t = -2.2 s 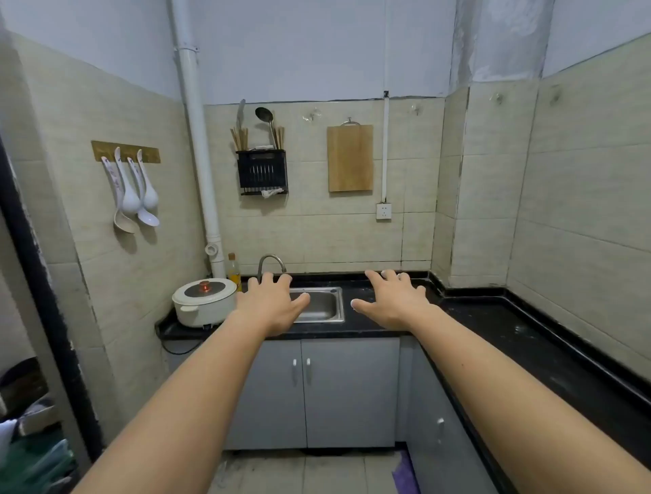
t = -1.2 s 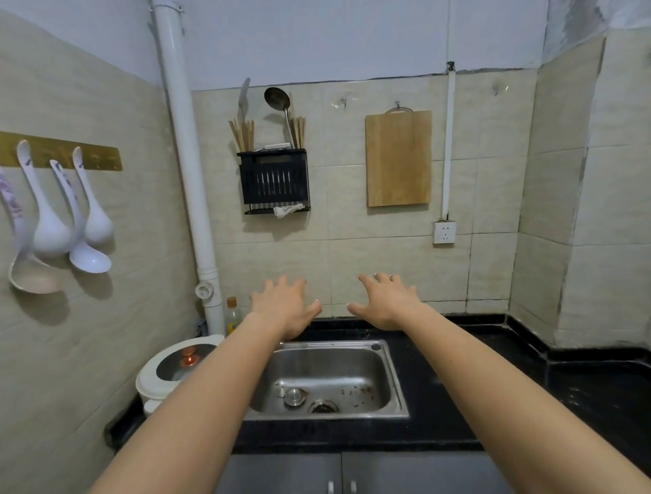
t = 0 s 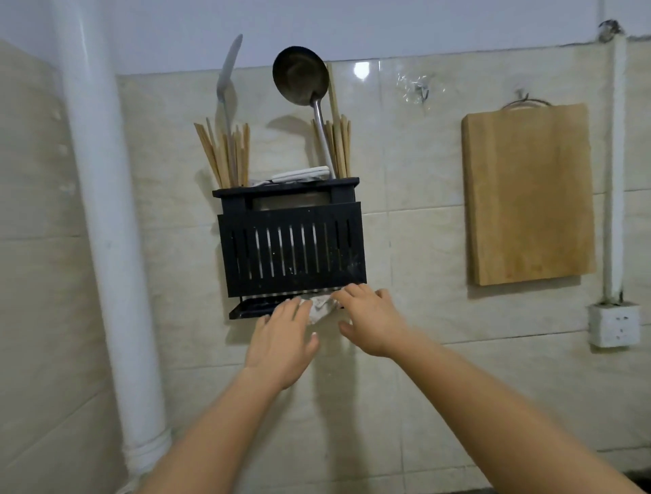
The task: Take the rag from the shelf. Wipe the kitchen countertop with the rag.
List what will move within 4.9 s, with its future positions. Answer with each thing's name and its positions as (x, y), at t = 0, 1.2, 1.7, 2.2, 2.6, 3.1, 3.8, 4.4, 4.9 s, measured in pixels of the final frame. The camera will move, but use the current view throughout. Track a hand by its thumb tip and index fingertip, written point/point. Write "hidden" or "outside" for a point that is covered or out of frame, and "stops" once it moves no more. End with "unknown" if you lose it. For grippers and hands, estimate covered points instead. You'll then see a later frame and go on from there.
left hand: (317, 326)/(311, 292) outside unknown
right hand: (341, 313)/(333, 293) outside unknown

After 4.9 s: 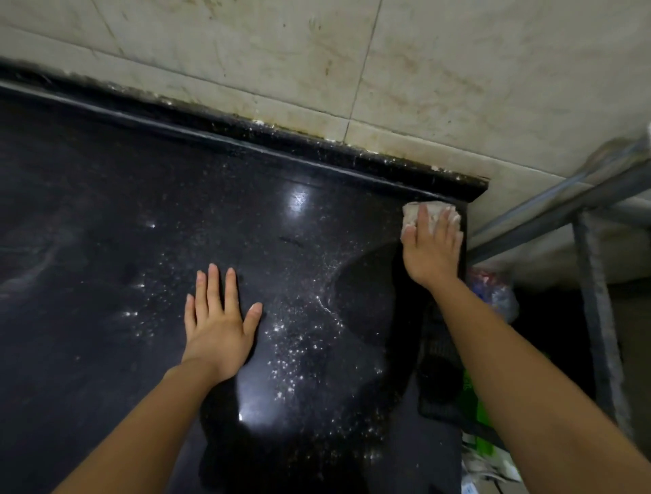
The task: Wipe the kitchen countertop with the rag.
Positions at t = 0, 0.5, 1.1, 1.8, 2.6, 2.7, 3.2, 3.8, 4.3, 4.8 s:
off-white cloth rag: (430, 222) (402, 240) (352, 193) (414, 240) (422, 454) (417, 488) outside (441, 389) (348, 489) (412, 330)
left hand: (256, 301)/(227, 265) (256, 301)/(227, 266) (254, 298)/(225, 265) (256, 301)/(226, 267) (211, 487)/(174, 436) (210, 489)/(175, 437) (216, 489)/(180, 435) outside/(179, 435) outside/(176, 439) outside/(173, 443)
right hand: (409, 227)/(422, 206) (393, 255)/(393, 233) (324, 195)/(350, 175) (399, 257)/(406, 229) (403, 489)/(411, 420) outside/(405, 448) outside (417, 404)/(432, 366) outside/(335, 473) (389, 343)/(398, 308)

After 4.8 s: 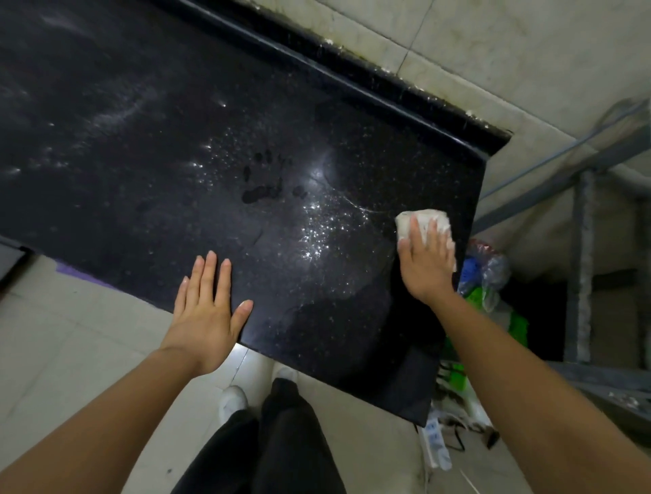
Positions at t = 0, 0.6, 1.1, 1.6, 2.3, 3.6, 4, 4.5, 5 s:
off-white cloth rag: (424, 234) (391, 240) (341, 240) (397, 187) (380, 211) (319, 336) (172, 270) (320, 211) (194, 244)
left hand: (249, 296)/(222, 257) (249, 296)/(223, 256) (252, 294)/(221, 256) (249, 295)/(221, 256) (250, 295)/(221, 255) (138, 259)/(118, 218) (137, 259)/(117, 215) (137, 254)/(114, 212) (133, 251)/(112, 211)
right hand: (403, 240)/(415, 218) (380, 257)/(381, 229) (328, 262)/(329, 232) (379, 193)/(387, 172) (368, 219)/(368, 199) (290, 316)/(319, 316) (144, 295)/(161, 254) (298, 218)/(317, 196) (183, 274)/(173, 241)

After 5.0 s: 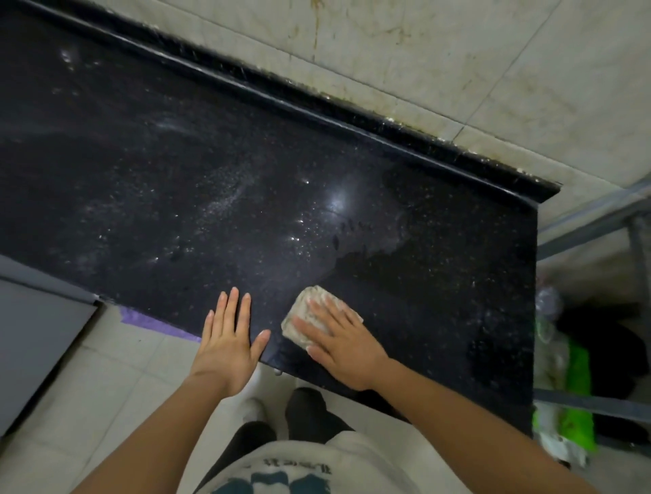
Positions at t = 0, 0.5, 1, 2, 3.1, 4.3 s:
off-white cloth rag: (315, 316) (392, 249) (340, 263) (396, 211) (410, 195) (406, 167)
left hand: (267, 325)/(242, 290) (265, 328)/(241, 291) (265, 328)/(240, 291) (323, 280)/(293, 250) (322, 278)/(293, 249) (316, 279)/(290, 261)
right hand: (311, 344)/(296, 313) (368, 251)/(384, 233) (337, 281)/(330, 255) (389, 222)/(387, 201) (399, 202)/(402, 186) (387, 165)/(401, 155)

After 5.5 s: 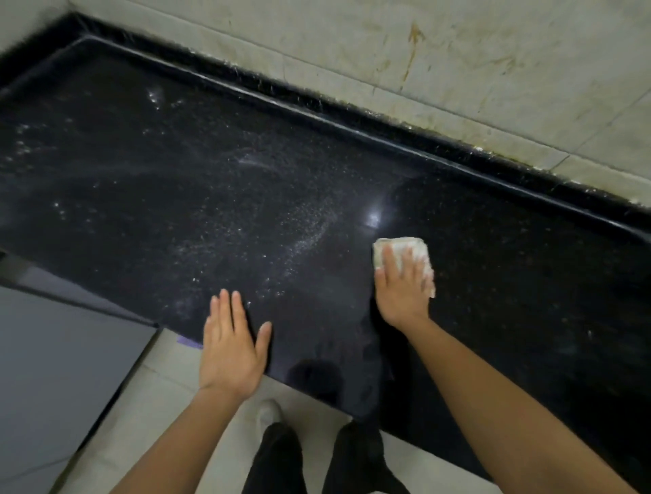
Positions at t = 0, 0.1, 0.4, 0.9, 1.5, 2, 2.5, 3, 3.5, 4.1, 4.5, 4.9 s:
off-white cloth rag: (403, 263) (362, 273) (391, 289) (378, 329) (497, 424) (295, 347) (360, 268) (334, 257) (335, 245) (270, 271) (358, 208) (281, 277)
left hand: (265, 318)/(231, 288) (249, 320)/(212, 291) (248, 339)/(218, 303) (252, 341)/(221, 305) (253, 338)/(221, 305) (254, 335)/(220, 303) (248, 331)/(216, 299) (247, 331)/(219, 297) (247, 329)/(219, 296) (247, 328)/(221, 295) (247, 329)/(220, 296) (255, 320)/(223, 289)
right hand: (381, 269)/(392, 245) (341, 282)/(348, 255) (377, 304)/(384, 277) (353, 331)/(375, 306) (464, 417)/(494, 402) (273, 366)/(285, 331) (347, 284)/(350, 258) (315, 270)/(320, 245) (330, 262)/(324, 241) (265, 297)/(251, 271) (343, 219)/(347, 196) (284, 301)/(263, 279)

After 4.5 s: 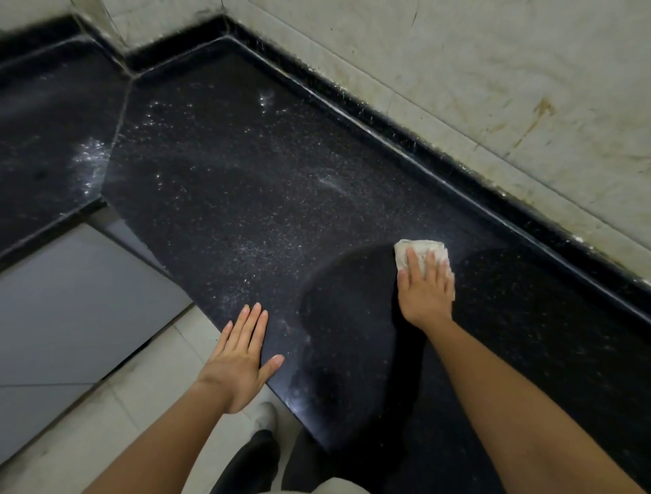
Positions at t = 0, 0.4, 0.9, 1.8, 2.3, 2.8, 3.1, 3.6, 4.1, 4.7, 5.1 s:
off-white cloth rag: (422, 263) (324, 309) (491, 279) (521, 272) (499, 238) (428, 217) (489, 236) (367, 226) (320, 261) (403, 199) (290, 244)
left hand: (279, 353)/(263, 307) (289, 347)/(268, 303) (395, 305)/(384, 279) (388, 310)/(387, 277) (388, 310)/(386, 277) (388, 309)/(386, 277) (388, 310)/(385, 278) (270, 250)/(278, 227) (209, 238)/(211, 218) stops
right hand: (403, 269)/(414, 247) (320, 334)/(307, 304) (474, 287)/(484, 265) (501, 274)/(513, 262) (473, 225)/(497, 222) (416, 231)/(417, 210) (466, 240)/(483, 227) (347, 235)/(359, 216) (310, 283)/(314, 257) (380, 203)/(397, 191) (282, 270)/(277, 245)

